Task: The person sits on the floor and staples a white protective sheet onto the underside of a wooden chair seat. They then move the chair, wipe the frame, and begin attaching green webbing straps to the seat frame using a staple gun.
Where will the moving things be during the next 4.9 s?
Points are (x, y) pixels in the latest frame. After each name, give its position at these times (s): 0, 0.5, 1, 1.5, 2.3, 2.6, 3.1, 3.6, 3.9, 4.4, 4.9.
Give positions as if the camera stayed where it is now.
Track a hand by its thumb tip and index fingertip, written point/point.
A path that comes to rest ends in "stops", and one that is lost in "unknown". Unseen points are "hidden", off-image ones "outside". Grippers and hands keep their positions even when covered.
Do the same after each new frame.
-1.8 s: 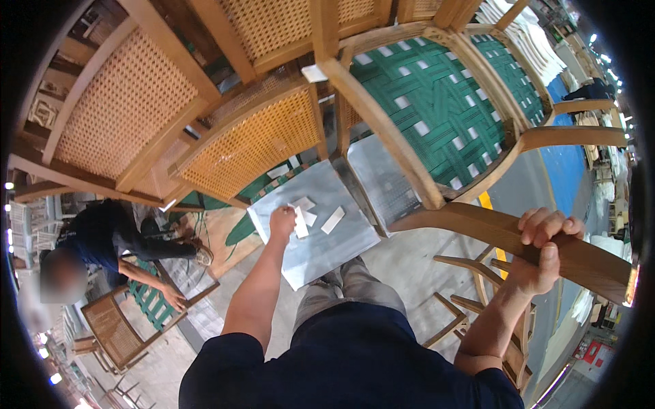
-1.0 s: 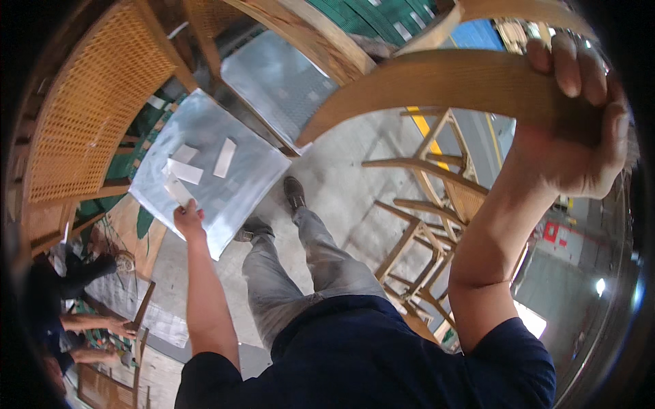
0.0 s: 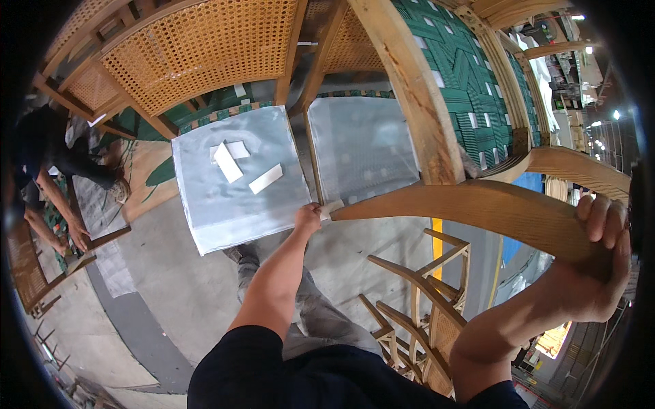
wooden chair with green webbed seat: (455, 118) (468, 98) (509, 131) (509, 131) (509, 131) (509, 131) (509, 131) (509, 131) (509, 131) (509, 131) hidden
left hand: (322, 206)/(324, 206) (310, 226)/(299, 206) (273, 295)/(277, 283) (324, 321)/(326, 311) (316, 380)/(314, 373) outside outside outside outside outside outside
right hand: (619, 249)/(620, 233) (570, 242)/(567, 237) (352, 318)/(363, 308) (297, 372)/(292, 368) (175, 304)/(178, 289) (145, 361)/(149, 350) outside outside outside outside outside

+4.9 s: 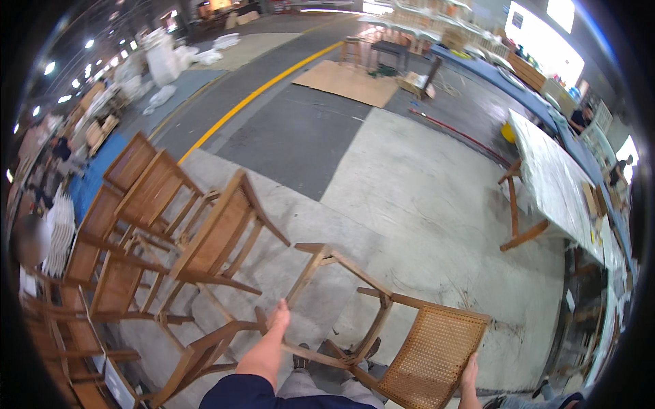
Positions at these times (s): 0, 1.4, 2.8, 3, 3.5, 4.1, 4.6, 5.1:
seatless wooden chair with cane back: (394, 327) (409, 128) (368, 56) (367, 55) (353, 53) (356, 58) (362, 63) (362, 57)
left hand: (284, 295)/(280, 302) (310, 97)/(315, 105) (339, 33)/(338, 38) (346, 32)/(344, 38) (358, 38)/(356, 43) (362, 46)/(364, 49) (335, 35)/(330, 36) (349, 29)/(346, 30)
right hand: (477, 348)/(466, 351) (502, 177)/(488, 184) (402, 62)/(399, 73) (392, 59)/(390, 71) (352, 42)/(349, 52) (354, 44)/(350, 52) (373, 39)/(370, 44) (372, 36)/(369, 40)

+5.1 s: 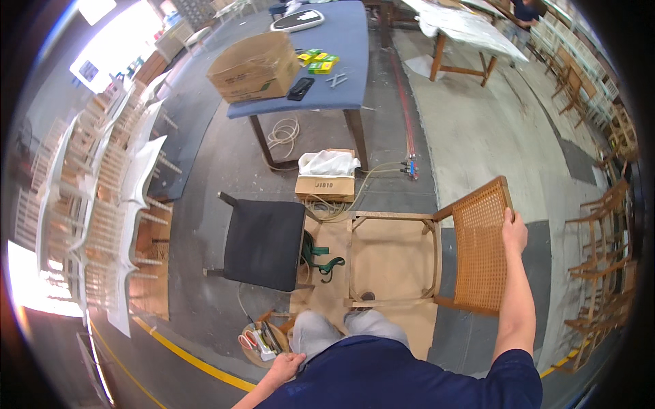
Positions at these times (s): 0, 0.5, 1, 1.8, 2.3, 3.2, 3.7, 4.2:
seatless wooden chair with cane back: (442, 258) (443, 256) (443, 256) (435, 262) (427, 264) (419, 265) (429, 269) (428, 264)
left hand: (305, 354)/(302, 364) (302, 296)/(290, 302) (285, 247)/(274, 243) (367, 219)/(361, 210) (359, 232)/(364, 216) (338, 260)/(344, 251) (336, 256)/(342, 252) (338, 259)/(338, 251)
right hand: (508, 207)/(514, 211) (422, 279)/(423, 279) (330, 316)/(323, 329) (363, 303)/(364, 310) (366, 308)/(367, 314) (319, 279)/(318, 280) (323, 274)/(325, 278) (311, 264)/(315, 254)

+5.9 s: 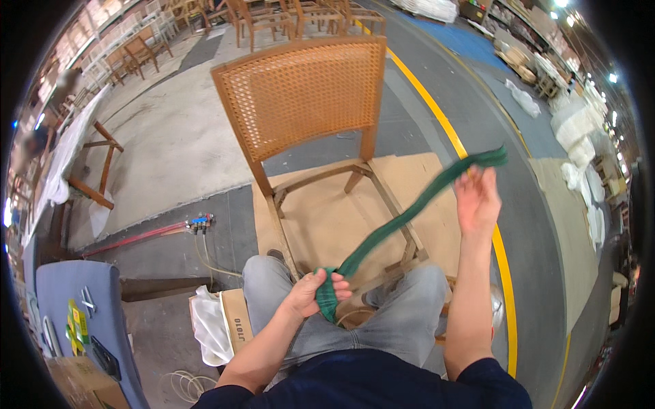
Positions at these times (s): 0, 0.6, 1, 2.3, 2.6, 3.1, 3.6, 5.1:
green webbing strap: (384, 230) (323, 271) (311, 272) (353, 315) (356, 316) (355, 315) (360, 316) (348, 287)
left hand: (327, 271)/(347, 278) (334, 274)/(342, 282) (294, 249)/(312, 247) (291, 373)/(292, 371) (296, 366)/(294, 360) (298, 368)/(296, 363) (289, 375)/(292, 366) (303, 358)/(304, 356)
right hand: (490, 180)/(483, 175) (340, 259)/(338, 259) (338, 287)/(345, 283) (362, 353)/(369, 344) (369, 358)/(378, 347) (372, 361)/(380, 354) (354, 353)/(363, 347) (339, 305)/(332, 296)

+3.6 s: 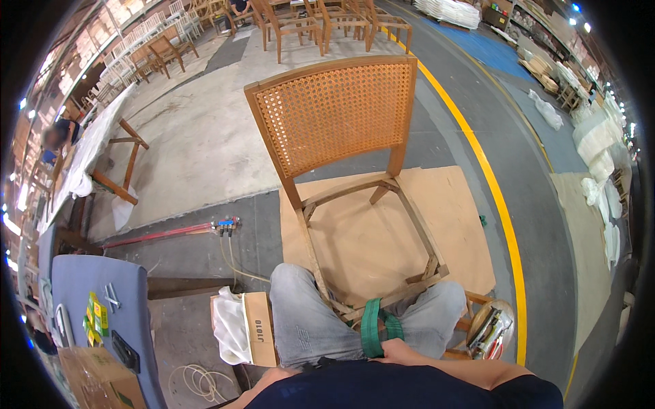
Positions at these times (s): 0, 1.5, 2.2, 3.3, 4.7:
green webbing strap: (376, 327) (368, 301) (341, 278) (349, 298) (340, 254)
left hand: (305, 379)/(308, 371) (319, 364)/(320, 362) (338, 253)/(351, 251) (342, 284)/(343, 283) (320, 214)/(314, 202)
right hand: (368, 362)/(376, 356) (359, 318)/(352, 309) (370, 318)/(366, 315) (356, 283)/(353, 277) (320, 199)/(322, 197)

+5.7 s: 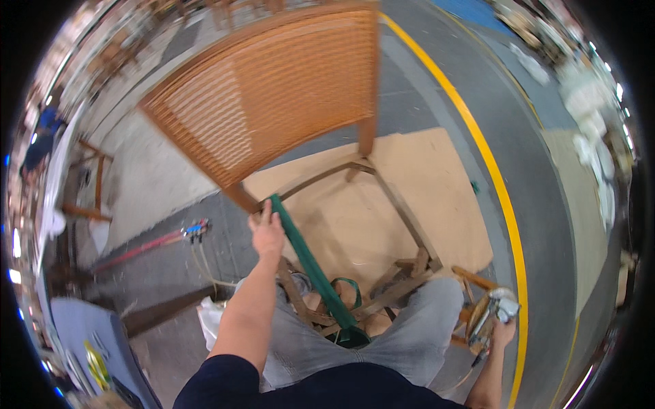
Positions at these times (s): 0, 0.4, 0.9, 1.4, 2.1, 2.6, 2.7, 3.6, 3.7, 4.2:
green webbing strap: (312, 268) (314, 262) (312, 259) (312, 262) (313, 265) (314, 260) (312, 261) (312, 258) (303, 256) (305, 266)
pneumatic staple gun: (496, 315) (443, 240) (271, 205) (267, 208) (263, 214) (273, 209) (271, 210) (511, 315) (501, 310) (497, 309)
left hand: (271, 212)/(262, 197) (280, 216)/(269, 201) (285, 217)/(273, 201) (284, 216)/(273, 201) (279, 217)/(275, 209) (280, 216)/(276, 207) (278, 216)/(275, 207) (291, 218)/(276, 203) (295, 223)/(281, 214) (329, 298)/(342, 305)
right hand: (496, 315)/(509, 309) (447, 235)/(452, 225) (277, 201)/(286, 203) (276, 203)/(285, 207) (276, 210)/(283, 213) (281, 204)/(289, 206) (281, 204)/(289, 205) (515, 292)/(512, 295) (513, 295)/(506, 299) (503, 302)/(508, 301)

